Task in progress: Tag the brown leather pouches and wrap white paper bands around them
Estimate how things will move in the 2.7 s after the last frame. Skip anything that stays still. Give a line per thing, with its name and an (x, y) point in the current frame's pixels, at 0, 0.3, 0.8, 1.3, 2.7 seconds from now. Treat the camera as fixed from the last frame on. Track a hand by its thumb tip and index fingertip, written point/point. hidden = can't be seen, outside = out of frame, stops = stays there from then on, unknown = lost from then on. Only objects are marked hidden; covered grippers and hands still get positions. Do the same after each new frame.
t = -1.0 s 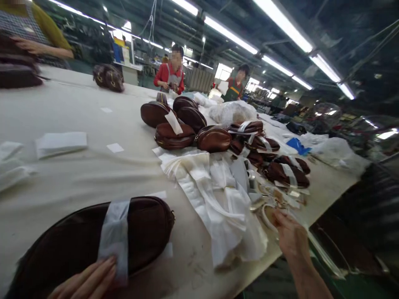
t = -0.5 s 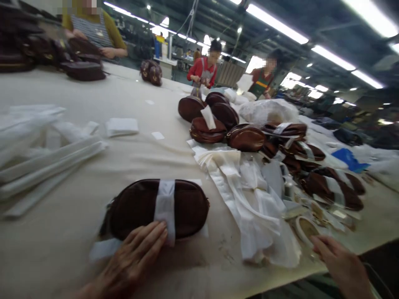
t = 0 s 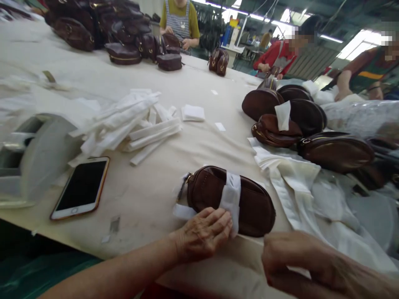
brown leather pouch with white band: (231, 200) (233, 204) (234, 206) (237, 210) (229, 194)
right hand: (271, 272)/(279, 285) (282, 222)/(279, 232) (235, 218)/(248, 223) (232, 201)/(238, 205) (241, 229)/(222, 222)

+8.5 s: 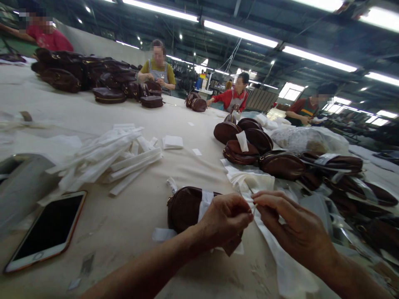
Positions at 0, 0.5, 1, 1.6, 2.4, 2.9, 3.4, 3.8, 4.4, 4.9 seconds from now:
brown leather pouch with white band: (203, 214) (203, 214) (203, 214) (203, 214) (197, 213) (194, 209) (192, 208) (187, 207) (182, 207) (182, 207)
brown hang tag with string: (233, 243) (236, 216) (217, 207) (201, 201) (184, 195) (185, 193) (188, 190) hidden hidden hidden
left hand: (255, 218)/(251, 218) (249, 196)/(246, 202) (229, 199)/(230, 202) (218, 193)/(217, 199) (166, 207)/(174, 198) (167, 201)/(168, 201) (167, 202)/(167, 201) (164, 207)/(166, 205) (149, 196)/(149, 198) (148, 193)/(147, 195)
right hand: (262, 207)/(254, 205) (251, 208)/(249, 203) (223, 215)/(219, 203) (218, 209)/(211, 203) (174, 184)/(178, 188) (172, 185)/(175, 191) (174, 186)/(179, 191) (170, 192)/(176, 198) (167, 194)/(164, 196) (162, 195)/(164, 200)

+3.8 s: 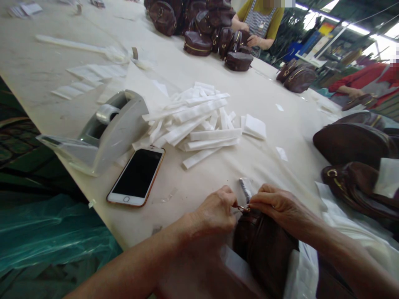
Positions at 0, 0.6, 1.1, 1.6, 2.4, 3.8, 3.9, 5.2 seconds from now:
left hand: (232, 214)/(236, 212) (221, 191)/(223, 196) (224, 190)/(224, 193) (233, 196)/(231, 195) (235, 188)/(233, 185) (254, 202)/(252, 178) (253, 199)/(249, 177) (238, 184)/(236, 163)
right hand: (250, 203)/(253, 215) (248, 205)/(240, 203) (240, 202)/(237, 208) (244, 199)/(244, 205) (250, 196)/(250, 207) (253, 196)/(250, 196) (258, 199)/(257, 190) (260, 192)/(259, 198)

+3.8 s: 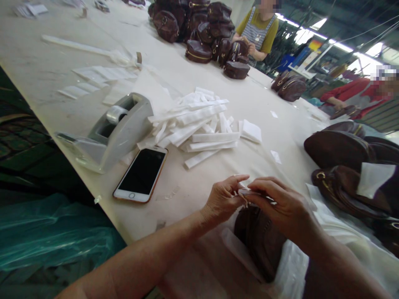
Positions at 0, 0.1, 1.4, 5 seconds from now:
left hand: (252, 198)/(250, 177) (251, 196)/(248, 176) (238, 182)/(236, 163) unknown
right hand: (251, 192)/(248, 192) (255, 195)/(255, 187) (258, 189)/(257, 195) outside

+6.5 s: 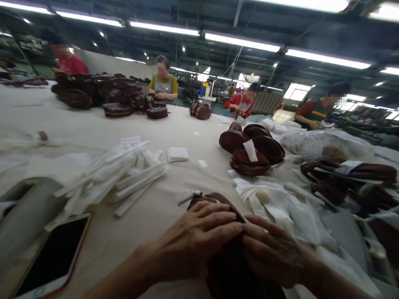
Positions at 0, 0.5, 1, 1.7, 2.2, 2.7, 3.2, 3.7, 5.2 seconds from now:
brown leather pouch: (228, 241) (228, 254) (230, 255) (226, 250) (216, 250) (205, 250) (206, 251) (222, 254) (218, 252)
folded white paper strip: hidden hidden hidden hidden (140, 181) (143, 189) (150, 187) (234, 236) (225, 235)
left hand: (225, 243)/(240, 233) (230, 256)/(229, 257) (217, 246)/(212, 231) (219, 246)/(207, 225) (148, 180)/(147, 180) (146, 182)/(141, 178) (156, 176)/(155, 176) (215, 231)/(221, 233) (214, 245)/(223, 229)
right hand: (254, 254)/(243, 259) (262, 282)/(249, 260) (249, 265)/(251, 237) (242, 249)/(237, 228) unknown

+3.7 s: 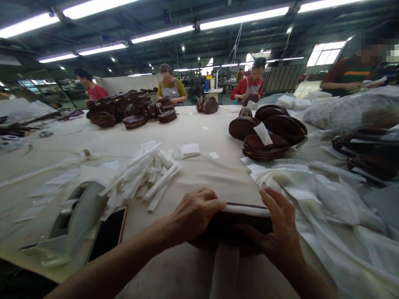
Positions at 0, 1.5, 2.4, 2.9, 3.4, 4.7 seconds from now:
brown leather pouch: (232, 228) (229, 228) (225, 220) (229, 221) (234, 222) (223, 216)
folded white paper strip: (240, 210) (233, 213) (221, 211) (229, 210) (237, 209) (230, 207)
left hand: (221, 207)/(228, 209) (224, 220)/(230, 206) unknown
right hand: (242, 220)/(260, 191) (273, 220)/(271, 222) (234, 222)/(233, 203) outside outside (297, 173)/(298, 175)

